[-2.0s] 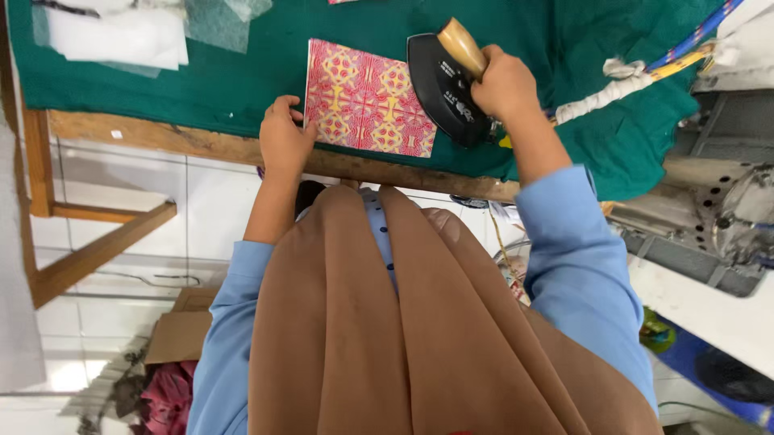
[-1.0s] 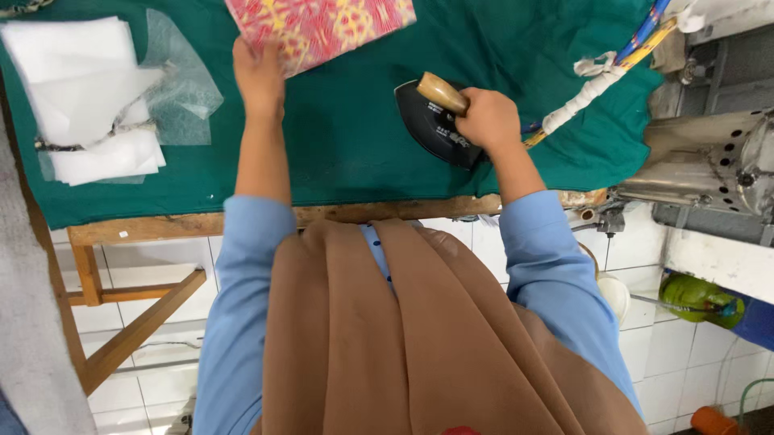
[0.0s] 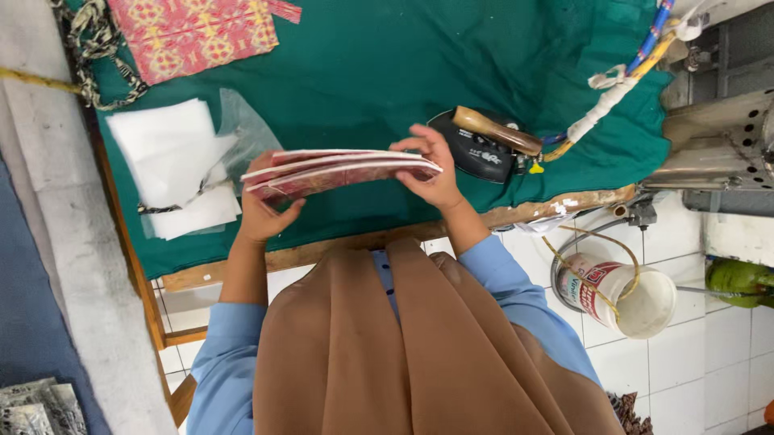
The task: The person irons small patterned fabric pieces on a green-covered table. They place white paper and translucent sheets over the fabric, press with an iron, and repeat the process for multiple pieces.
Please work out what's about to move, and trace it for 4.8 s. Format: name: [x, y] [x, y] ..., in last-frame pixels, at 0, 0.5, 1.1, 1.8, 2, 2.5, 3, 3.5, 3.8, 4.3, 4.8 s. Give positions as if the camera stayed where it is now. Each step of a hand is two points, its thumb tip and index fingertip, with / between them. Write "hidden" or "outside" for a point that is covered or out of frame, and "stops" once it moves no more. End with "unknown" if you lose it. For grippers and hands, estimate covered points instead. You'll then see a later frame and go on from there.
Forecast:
stiff pink patterned fabric panels: [341, 173] [341, 157] [363, 177] outside outside outside outside outside hidden hidden hidden
white rectangular sheet: outside outside outside outside outside outside outside [300, 95] [339, 155] [322, 172] [322, 172]
translucent sheet: [244, 135] [244, 135] [244, 135] [244, 135] [244, 135] [244, 135] [244, 135] [244, 135] [210, 122] [274, 197] [342, 172]
left hand: [301, 202]/[275, 160] [301, 194]/[261, 139] [325, 204]/[302, 169] [298, 205]/[271, 196] [279, 289]/[251, 292] [332, 335]/[323, 335] [383, 377]/[381, 378] [264, 186]/[251, 174] [222, 150]/[218, 151] [247, 171]/[258, 170] [294, 160]/[294, 164]
right hand: [395, 172]/[409, 121] [384, 172]/[387, 151] [421, 178]/[424, 156] outside outside outside outside [363, 141]/[344, 132] [378, 178]/[353, 176] [300, 192]/[293, 153] [389, 156]/[385, 159]

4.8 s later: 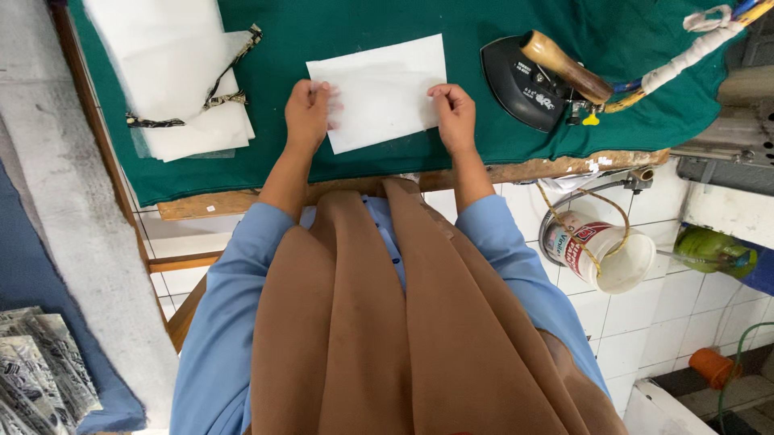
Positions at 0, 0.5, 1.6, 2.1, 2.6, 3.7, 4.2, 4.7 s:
left hand: [325, 77]/[323, 83] [313, 98]/[323, 96] [325, 83]/[323, 90] [326, 101]/[311, 82] [352, 124]/[336, 87] unknown
right hand: [434, 86]/[429, 89] [381, 88]/[403, 66] [434, 90]/[443, 89] [435, 92]/[447, 80] [410, 107]/[421, 76] [441, 114]/[454, 88] [435, 117]/[443, 94] [449, 96]/[447, 72]

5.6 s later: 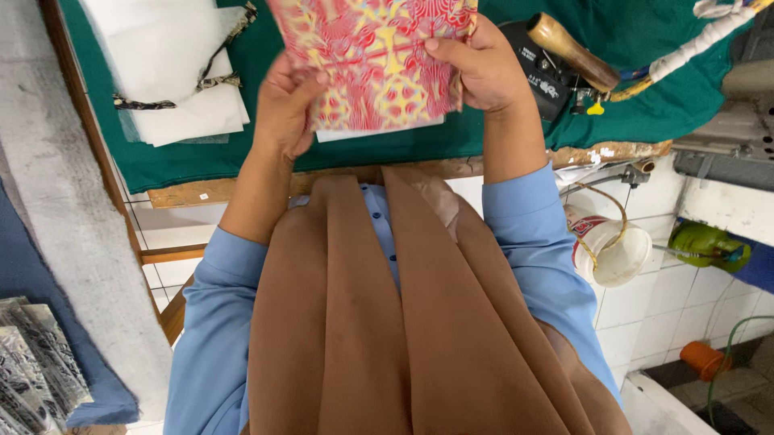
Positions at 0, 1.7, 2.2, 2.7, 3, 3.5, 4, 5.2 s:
pink and yellow patterned fabric piece: [377, 60] [376, 58] [381, 36] [381, 36] [381, 36] [381, 36] [381, 36] hidden
white rectangular sheet: hidden hidden hidden outside [265, 51] [376, 75] [373, 82] [376, 76]
translucent sheet: [154, 37] [154, 37] [154, 37] [154, 37] [154, 37] [154, 37] [154, 37] [199, 27]
left hand: [314, 74]/[320, 44] [346, 127]/[324, 87] [270, 145]/[245, 127] [239, 134]/[218, 109] [279, 116]/[264, 88] [320, 85]/[312, 72] [321, 98]/[308, 81] [196, 47]/[192, 40]

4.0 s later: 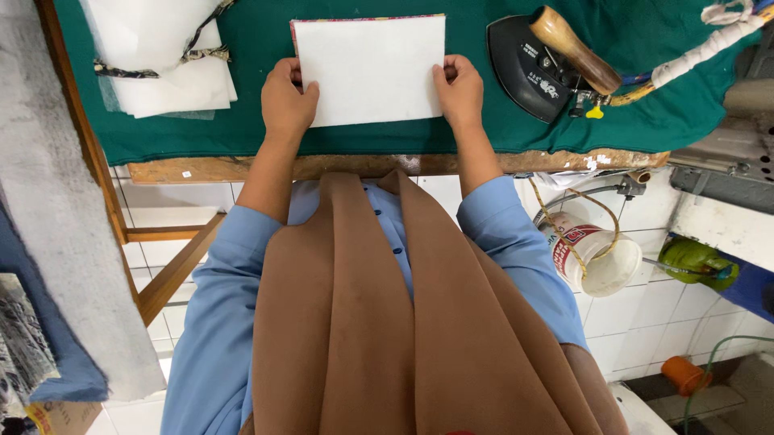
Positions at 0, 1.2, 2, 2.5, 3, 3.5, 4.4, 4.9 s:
translucent sheet: [151, 29] outside outside outside outside outside [317, 106] [336, 124]
left hand: [316, 84]/[303, 66] [187, 20]/[184, 13] outside outside outside [151, 4]/outside [287, 107]/[300, 72] [287, 109]/[290, 106]
right hand: [435, 64]/[438, 64] [405, 79]/[399, 65] [166, 2]/[170, 1] outside outside outside [366, 155]/[352, 136] [387, 127]/[378, 131]

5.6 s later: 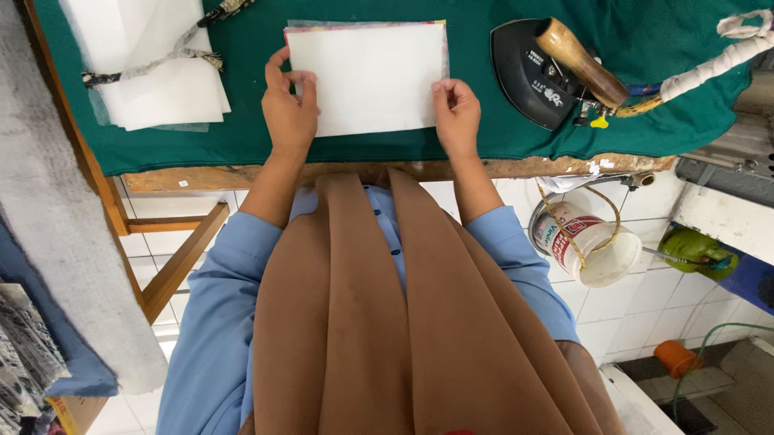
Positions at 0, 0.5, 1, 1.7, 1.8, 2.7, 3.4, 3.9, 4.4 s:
pink and yellow patterned fabric piece: hidden hidden hidden hidden hidden outside [361, 64] [367, 62] [367, 71]
left hand: [312, 74]/[286, 45] [308, 97]/[287, 65] [320, 98]/[298, 63] [327, 24]/[329, 7] outside outside [294, 87]/[319, 65] [309, 50]/[284, 11] [309, 73]/[299, 48]
right hand: [437, 81]/[434, 84] [430, 98]/[449, 70] [436, 91]/[456, 63] [437, 81]/[451, 44] [446, 96]/[459, 66] [452, 83]/[443, 53] [372, 98]/[355, 47] [431, 56]/[426, 50] [429, 72]/[452, 39]

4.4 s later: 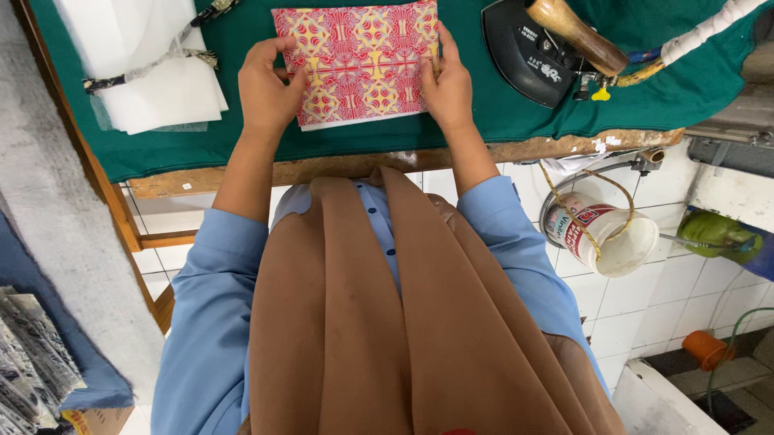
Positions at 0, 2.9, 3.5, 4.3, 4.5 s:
pink and yellow patterned fabric piece: [360, 63] [372, 83] [372, 83] hidden hidden
white rectangular sheet: hidden outside [336, 24] [366, 61] [367, 63]
left hand: [303, 67]/[291, 41] [275, 85]/[238, 53] [277, 40]/[267, 9] [305, 78]/[291, 41] [308, 80]/[291, 44]
right hand: [423, 58]/[443, 23] outside outside [434, 60]/[440, 61] [433, 61]/[440, 62]

